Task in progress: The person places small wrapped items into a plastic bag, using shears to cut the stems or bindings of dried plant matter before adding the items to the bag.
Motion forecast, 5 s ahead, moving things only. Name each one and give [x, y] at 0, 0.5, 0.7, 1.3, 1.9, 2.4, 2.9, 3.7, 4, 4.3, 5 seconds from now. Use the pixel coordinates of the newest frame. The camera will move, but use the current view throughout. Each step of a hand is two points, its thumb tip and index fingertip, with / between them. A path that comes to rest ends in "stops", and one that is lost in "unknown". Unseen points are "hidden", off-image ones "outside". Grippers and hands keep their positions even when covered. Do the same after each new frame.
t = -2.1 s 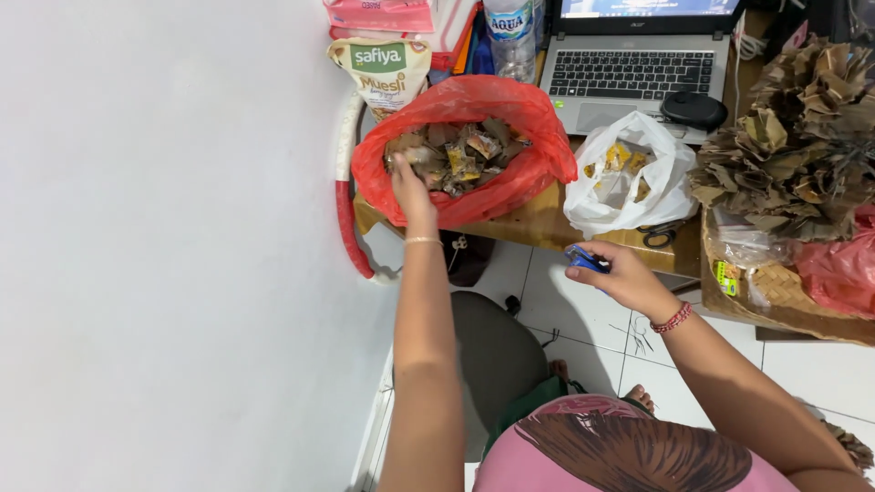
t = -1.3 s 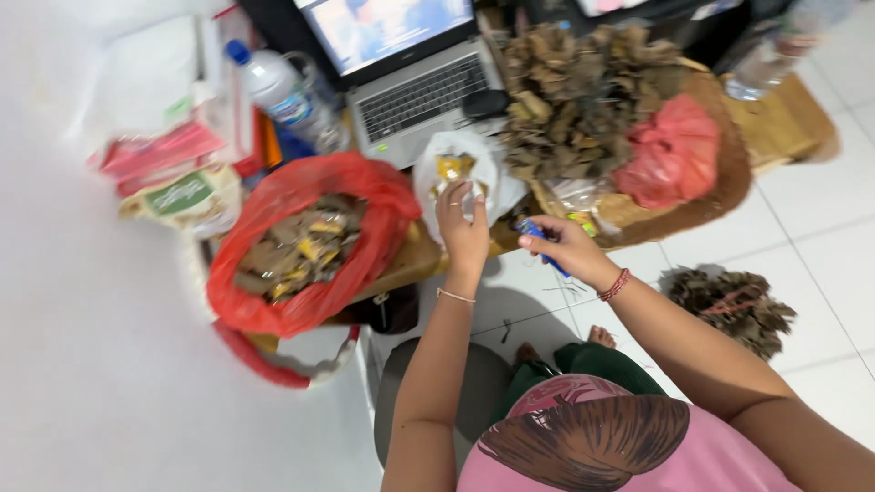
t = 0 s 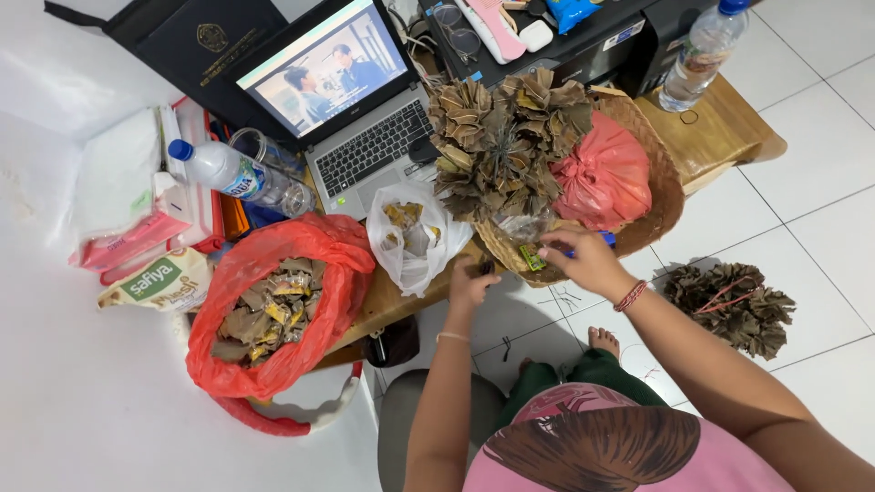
black-handled scissors: [484, 267] [519, 279] [557, 252] [590, 181] [540, 197] [536, 183] [535, 177] [644, 146] [672, 139] [664, 171] [614, 227]
tied bunch of dried leaf packets: [550, 109] [550, 109] [550, 109] [550, 109] [550, 109] [550, 109] [550, 109] [568, 103] [605, 101] [581, 164] [558, 235]
left hand: [501, 280]/[472, 262] [534, 304]/[516, 272] [564, 282]/[553, 250] [510, 157]/[509, 129] [486, 162]/[485, 161] [489, 163]/[492, 164] [493, 157]/[497, 157] [541, 95]/[543, 93] [541, 98]/[549, 106] [526, 172]/[529, 176] [520, 244]/[519, 243]
right hand: [541, 252]/[539, 239] [519, 280]/[525, 257] [566, 248]/[569, 234] [590, 184]/[587, 170] [541, 185]/[541, 201] [531, 176]/[535, 187] [527, 178]/[532, 176] [643, 139]/[641, 137] [677, 133]/[662, 122] [661, 172]/[661, 152] [604, 232]/[607, 214]

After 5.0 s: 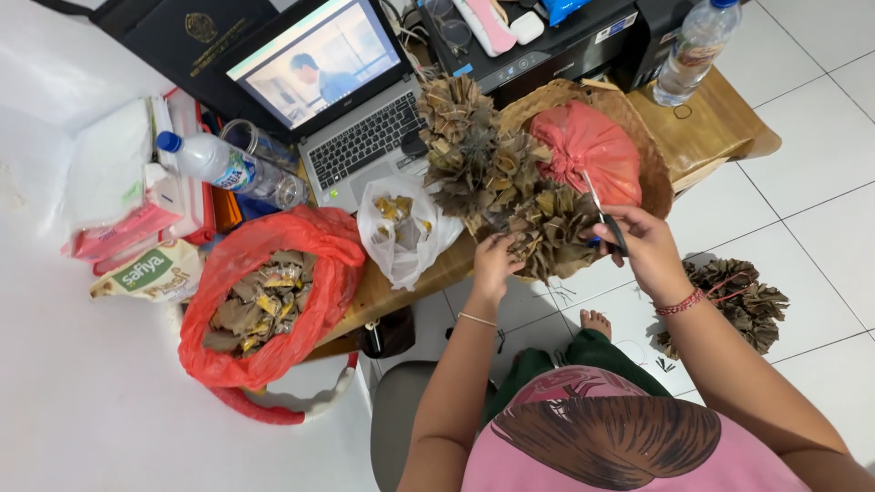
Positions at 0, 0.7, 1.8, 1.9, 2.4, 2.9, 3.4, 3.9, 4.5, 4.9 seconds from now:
black-handled scissors: [606, 223] [616, 222] [629, 261] [631, 264] [637, 259] [623, 242] [611, 232] [631, 249] [684, 165] [653, 138]
tied bunch of dried leaf packets: [551, 230] [550, 224] [554, 226] [564, 222] [590, 193] [595, 184] [585, 189] [581, 197] [567, 207] [589, 203]
left hand: [513, 239]/[512, 237] [556, 249]/[571, 224] [531, 238]/[528, 235] [542, 233]/[538, 234] [575, 213]/[565, 214] [571, 199]/[567, 209] [559, 217]/[553, 214] [546, 221]/[541, 222] [530, 228]/[518, 230] [557, 219]/[538, 227]
right hand: [595, 229]/[599, 210] [605, 226]/[604, 206] [623, 271]/[611, 248] [630, 277]/[617, 256] [626, 270]/[627, 252] [612, 250]/[611, 244] [596, 239]/[602, 233] [611, 252]/[613, 244] [679, 180]/[686, 165] [650, 144]/[652, 129]

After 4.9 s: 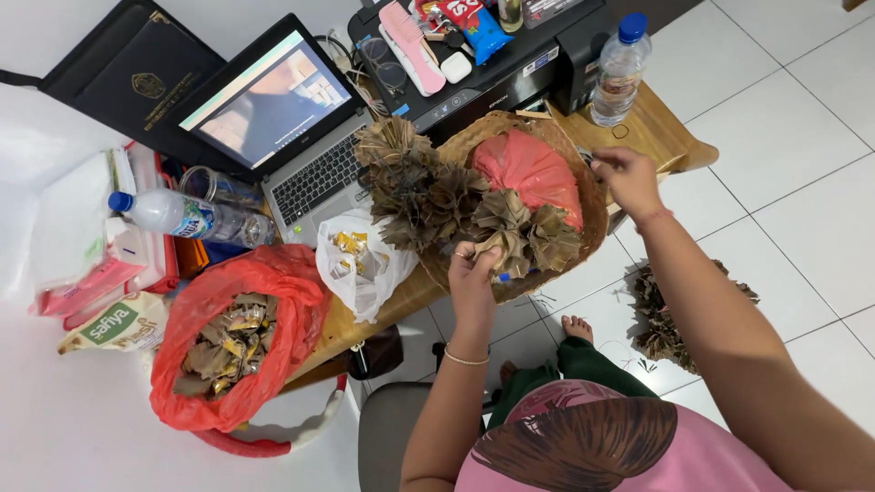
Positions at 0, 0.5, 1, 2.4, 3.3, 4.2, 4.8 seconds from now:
tied bunch of dried leaf packets: [526, 234] [523, 226] [524, 233] [494, 213] [480, 209] [500, 208] [497, 205]
left hand: [498, 251]/[481, 259] [504, 248]/[497, 245] [458, 269]/[455, 264] [458, 226]/[450, 213] [447, 234]/[429, 212] [478, 229]/[454, 205] [493, 214]/[456, 192]
right hand: [593, 164]/[594, 149] [553, 250]/[556, 230] [560, 226]/[570, 219] [548, 228]/[557, 233] [538, 223]/[533, 220] [514, 244]/[526, 227] [518, 243]/[509, 215]

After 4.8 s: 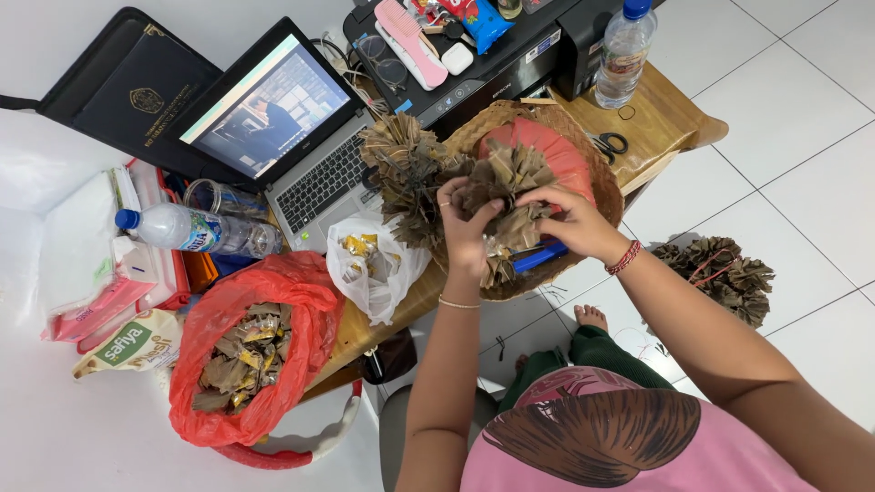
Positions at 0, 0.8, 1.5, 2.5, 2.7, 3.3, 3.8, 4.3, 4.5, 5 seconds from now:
tied bunch of dried leaf packets: [506, 191] [493, 175] [498, 184] [451, 165] [479, 169] [519, 180] [534, 180] [522, 177] [512, 180] [494, 186]
left hand: [503, 200]/[464, 181] [479, 189]/[463, 182] [484, 201]/[475, 204] [444, 183]/[433, 185] [492, 200]/[480, 199] [502, 207]/[494, 197] [522, 195]/[507, 191] [510, 199]/[492, 195] [486, 205]/[477, 196] [461, 193]/[462, 187]
right hand: [530, 228]/[518, 200] [550, 226]/[530, 210] [529, 211]/[528, 196] [556, 232]/[557, 216] [534, 218]/[539, 198] [560, 217]/[536, 194] [568, 219]/[553, 202] [570, 215]/[545, 200] [555, 197]/[554, 176] [533, 189]/[533, 187]

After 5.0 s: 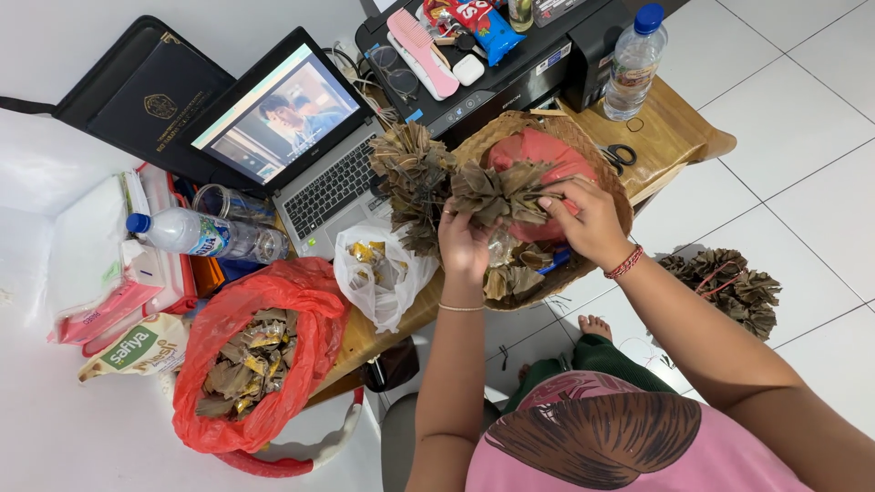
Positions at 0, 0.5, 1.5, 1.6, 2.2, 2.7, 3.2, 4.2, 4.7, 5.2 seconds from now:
tied bunch of dried leaf packets: [503, 194] [517, 191] [558, 173] [545, 179] [563, 174] [553, 201] [554, 201] [522, 191] [491, 169] [492, 175]
left hand: [470, 201]/[471, 195] [480, 194]/[479, 195] [507, 248]/[490, 222] [522, 251]/[513, 224] [533, 251]/[519, 244] [530, 224]/[504, 200] [555, 233]/[509, 178] [533, 199]/[515, 191] [521, 190]/[501, 186] [515, 188]/[493, 188]
right hand: [542, 198]/[542, 196] [553, 192]/[557, 201] [591, 161]/[589, 166] [578, 169]/[574, 173] [603, 159]/[598, 163] [574, 183]/[575, 189] [575, 186]/[578, 194] [569, 218]/[573, 152] [554, 212]/[559, 177] [548, 224]/[544, 210]

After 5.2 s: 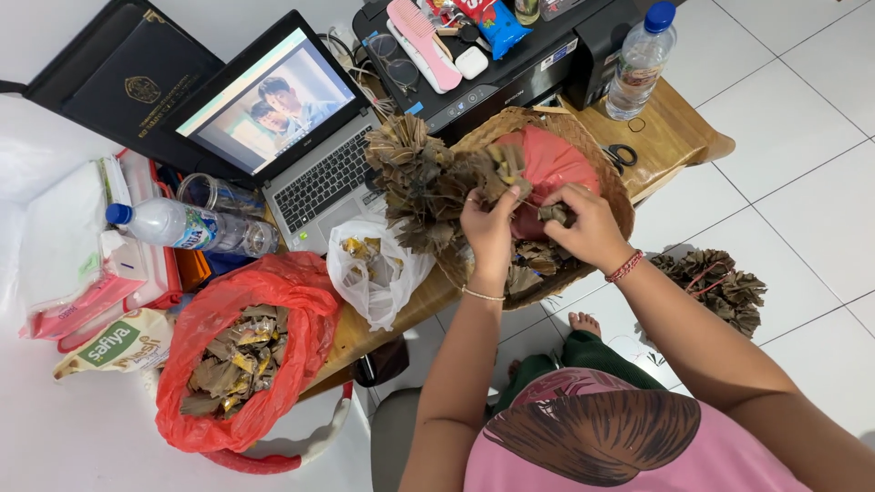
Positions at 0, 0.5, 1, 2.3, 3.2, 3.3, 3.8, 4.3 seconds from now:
tied bunch of dried leaf packets: [495, 171] [509, 174] [528, 203] [494, 223] hidden hidden hidden hidden
left hand: [518, 184]/[495, 183] [525, 193]/[507, 186] [544, 215]/[528, 210] [511, 233]/[487, 215] [526, 228]/[522, 228] [515, 228]/[514, 232] [494, 269]/[497, 273] [545, 269]/[542, 261]
right hand: [549, 222]/[545, 207] [545, 212]/[562, 169] [533, 223]/[536, 150] [563, 213]/[557, 176] [544, 239]/[544, 212] [545, 228]/[546, 206] [536, 242]/[530, 212] [590, 278]/[589, 264]

